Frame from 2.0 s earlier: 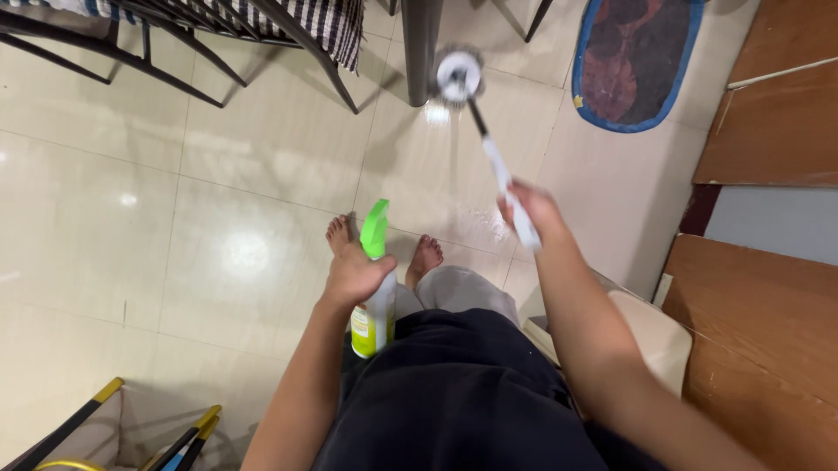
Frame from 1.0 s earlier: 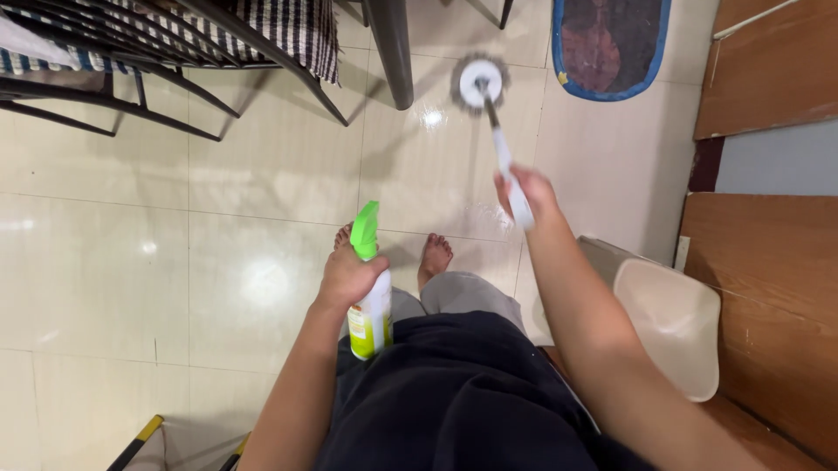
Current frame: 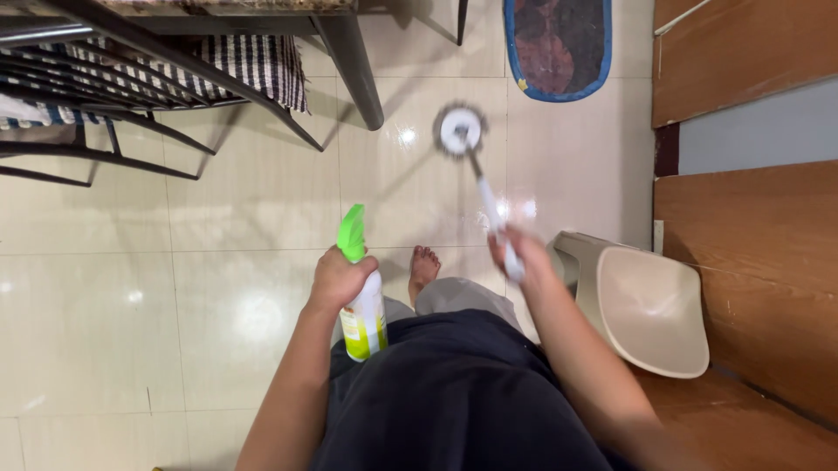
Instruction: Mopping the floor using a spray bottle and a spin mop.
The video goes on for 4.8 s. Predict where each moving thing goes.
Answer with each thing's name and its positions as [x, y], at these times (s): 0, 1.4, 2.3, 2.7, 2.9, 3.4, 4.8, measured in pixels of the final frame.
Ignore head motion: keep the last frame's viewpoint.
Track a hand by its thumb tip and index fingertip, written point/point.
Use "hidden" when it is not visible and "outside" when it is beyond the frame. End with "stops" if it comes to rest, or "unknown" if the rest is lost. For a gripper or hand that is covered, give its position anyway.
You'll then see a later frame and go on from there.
white spray bottle with green trigger: [360, 290] [378, 293] [379, 292] [401, 286] [407, 286] [370, 308] [217, 406]
spin mop with white handle and round head: [481, 181] [521, 135] [511, 165] [520, 194] [527, 249] [518, 171] [378, 206]
left hand: [371, 262]/[362, 252] [387, 265]/[376, 255] [390, 265]/[378, 253] [416, 267]/[413, 246] [424, 272]/[428, 229] [378, 308]/[379, 274] [235, 385]/[231, 366]
right hand: [503, 229]/[497, 227] [540, 191]/[532, 193] [534, 227]/[531, 221] [547, 261]/[536, 256] [566, 337]/[565, 320] [562, 233]/[559, 211] [411, 266]/[412, 254]

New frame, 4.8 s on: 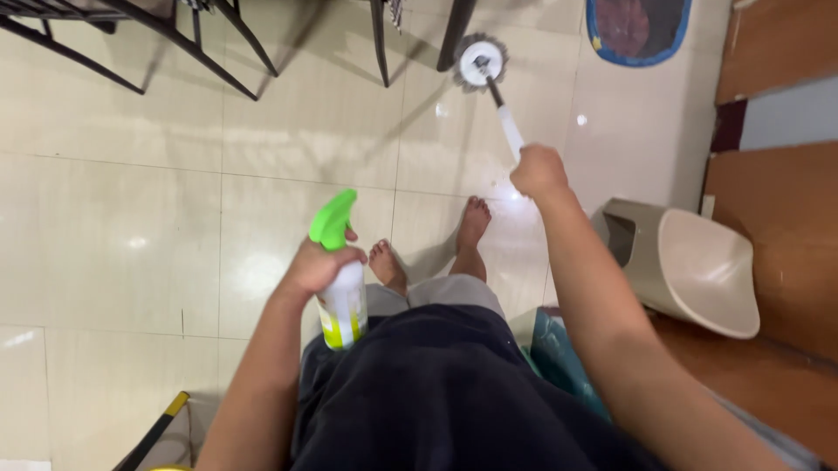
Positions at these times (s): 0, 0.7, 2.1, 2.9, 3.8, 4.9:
white spray bottle with green trigger: [339, 276] [290, 257] [289, 250] [282, 262] [334, 251] [341, 261]
spin mop with white handle and round head: [500, 107] [453, 149] [439, 140] [432, 157] [441, 247] [420, 226]
left hand: [361, 256]/[352, 241] [310, 235]/[304, 225] [307, 225]/[302, 219] [303, 245]/[297, 234] [357, 235]/[352, 228] [360, 245]/[356, 238]
right hand: [525, 173]/[522, 164] [471, 215]/[475, 193] [481, 221]/[481, 195] [467, 227]/[468, 206] [481, 331]/[482, 299] [463, 274]/[460, 252]

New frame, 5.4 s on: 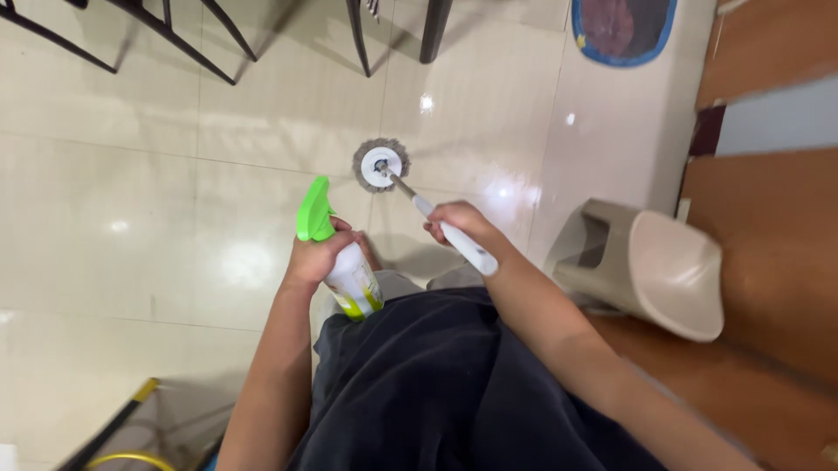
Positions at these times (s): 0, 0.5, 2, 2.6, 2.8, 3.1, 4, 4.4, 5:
white spray bottle with green trigger: [339, 256] [475, 233] [511, 247] [490, 271] [490, 282] [504, 256] [501, 264] [530, 244] [507, 263]
spin mop with white handle and round head: [416, 199] [583, 210] [625, 230] [529, 154] [510, 160] [568, 176] [547, 141] [616, 245] [578, 108]
left hand: [352, 235]/[349, 231] [492, 213]/[483, 209] [533, 230]/[525, 222] [505, 254]/[495, 247] [507, 260]/[495, 254] [527, 236]/[513, 230] [520, 247]/[511, 239] [557, 229]/[547, 224] [527, 250]/[517, 242]
right hand: [432, 215]/[430, 218] [627, 233]/[616, 221] [667, 255]/[647, 245] [549, 163]/[549, 169] [537, 176]/[529, 181] [621, 197]/[597, 193] [582, 163]/[573, 173] [661, 276]/[643, 280] [600, 128]/[584, 132]

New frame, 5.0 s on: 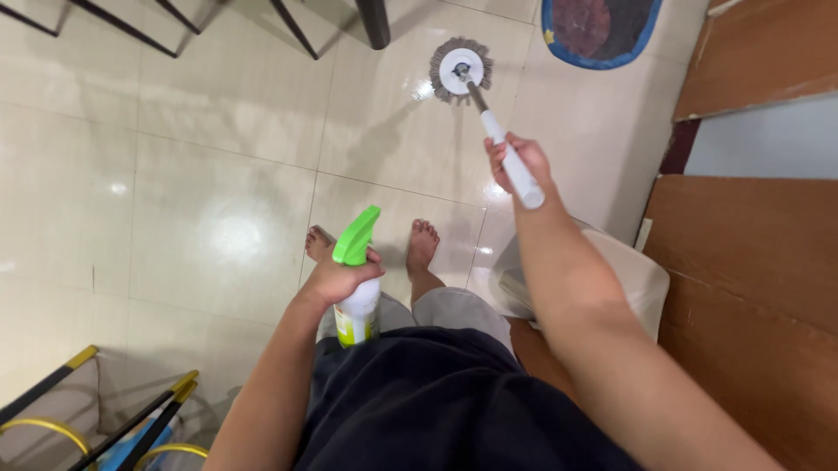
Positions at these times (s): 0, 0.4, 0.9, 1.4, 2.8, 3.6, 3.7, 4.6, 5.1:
white spray bottle with green trigger: [357, 283] [379, 261] [357, 267] [314, 266] [210, 259] [179, 266] [169, 267] [151, 256] [145, 258]
spin mop with white handle and round head: [486, 115] [517, 259] [509, 160] [485, 236] [317, 262] [436, 239] [429, 225] [390, 231] [376, 200]
left hand: [380, 271]/[376, 261] [407, 250]/[403, 243] [382, 256]/[379, 247] [345, 258]/[342, 255] [237, 255]/[240, 251] [201, 255]/[206, 250] [192, 256]/[196, 249] [173, 246]/[177, 242] [164, 245]/[168, 240]
right hand: [509, 139]/[492, 142] [553, 305]/[537, 301] [535, 193]/[519, 192] [504, 281]/[488, 282] [319, 329]/[333, 293] [416, 292]/[433, 273] [408, 275]/[426, 261] [380, 297]/[405, 273] [355, 260]/[380, 239]

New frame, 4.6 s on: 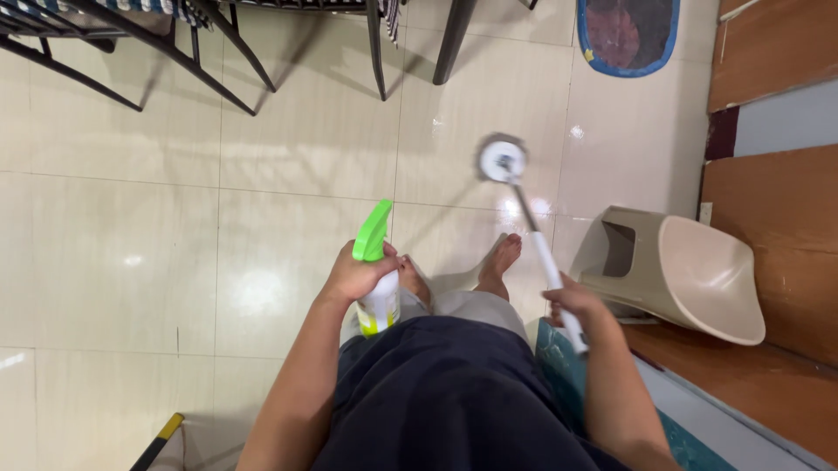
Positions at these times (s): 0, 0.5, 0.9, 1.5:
white spray bottle with green trigger: [376, 275] [364, 279] [390, 277] [394, 278]
spin mop with white handle and round head: [536, 232] [519, 205] [446, 185] [571, 240]
left hand: [399, 261]/[393, 258] [383, 263]/[378, 260] [415, 267]/[409, 259] [418, 267]/[413, 262]
right hand: [544, 294]/[553, 270] [511, 263]/[521, 242] [465, 247]/[477, 215] [563, 293]/[579, 273]

